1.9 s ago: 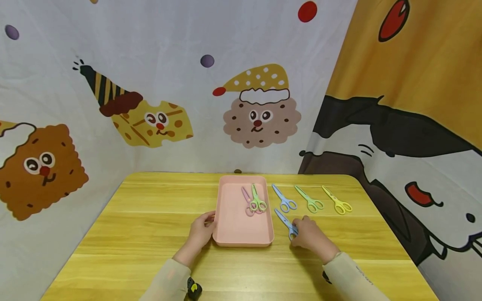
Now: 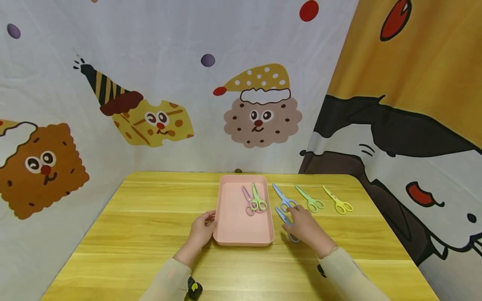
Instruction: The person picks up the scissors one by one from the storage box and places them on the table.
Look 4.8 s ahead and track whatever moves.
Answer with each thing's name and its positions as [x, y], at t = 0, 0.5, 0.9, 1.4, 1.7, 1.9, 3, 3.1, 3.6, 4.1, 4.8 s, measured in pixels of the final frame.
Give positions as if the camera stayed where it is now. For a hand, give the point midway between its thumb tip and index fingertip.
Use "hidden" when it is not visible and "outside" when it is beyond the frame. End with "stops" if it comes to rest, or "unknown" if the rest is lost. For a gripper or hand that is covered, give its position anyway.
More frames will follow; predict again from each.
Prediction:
right hand: [286, 218] [270, 205] [257, 199] [248, 194] [247, 193] [249, 194] [252, 206] stops

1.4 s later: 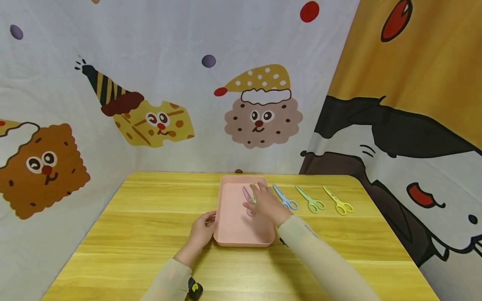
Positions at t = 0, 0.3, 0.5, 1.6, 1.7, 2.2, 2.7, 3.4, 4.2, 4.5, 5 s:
right hand: [248, 194] [248, 194] [249, 195] [253, 206] [251, 208] [253, 209] [253, 208] [254, 208] [253, 207] [255, 204] [256, 200]

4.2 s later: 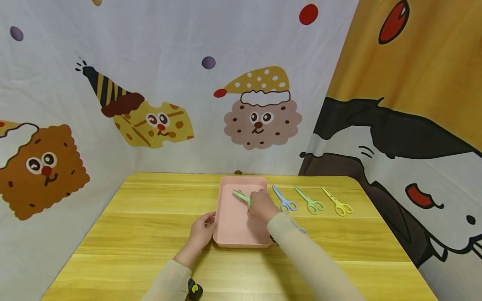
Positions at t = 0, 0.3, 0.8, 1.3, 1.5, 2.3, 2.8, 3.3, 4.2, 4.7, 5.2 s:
green scissors: [247, 200] [250, 197] [251, 196] [259, 195] [262, 194] [279, 194] [283, 197] [292, 202] [305, 211] [311, 216] [315, 220]
right hand: [253, 208] [255, 205] [256, 201] [260, 202] [263, 201] [282, 201] [289, 205] [299, 210] [312, 220] [318, 225] [323, 229]

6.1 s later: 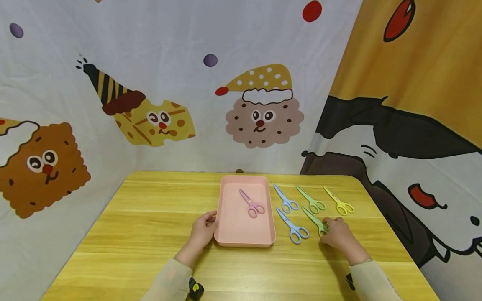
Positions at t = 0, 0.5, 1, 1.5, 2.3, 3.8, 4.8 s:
right hand: [325, 233] [326, 233] [327, 232] [326, 233] [311, 215] [252, 202] [242, 202]

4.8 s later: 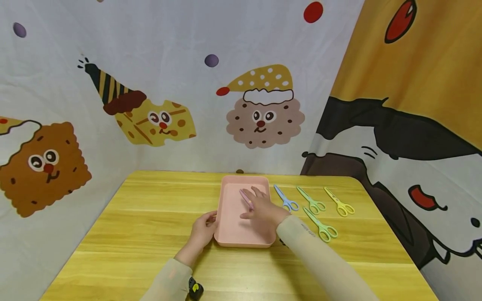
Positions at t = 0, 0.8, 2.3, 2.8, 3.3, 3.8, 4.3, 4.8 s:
pink scissors: [248, 200] [249, 201] [246, 206] [245, 205] [245, 202] [257, 197] [270, 192] [280, 194]
right hand: [242, 203] [253, 215] [252, 212] [250, 211] [250, 208] [259, 204] [272, 199] [282, 202]

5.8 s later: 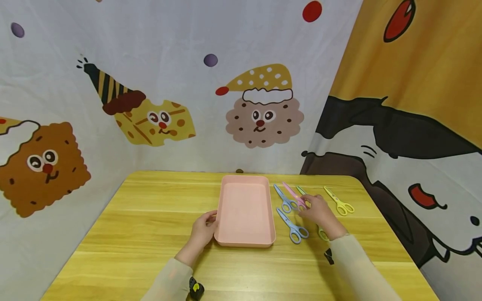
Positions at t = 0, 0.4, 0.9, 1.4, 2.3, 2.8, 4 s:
pink scissors: [297, 199] [306, 200] [318, 204] [331, 209] [343, 222] [347, 226] [348, 226]
right hand: [301, 206] [311, 209] [324, 212] [338, 218] [351, 233] [355, 237] [355, 237]

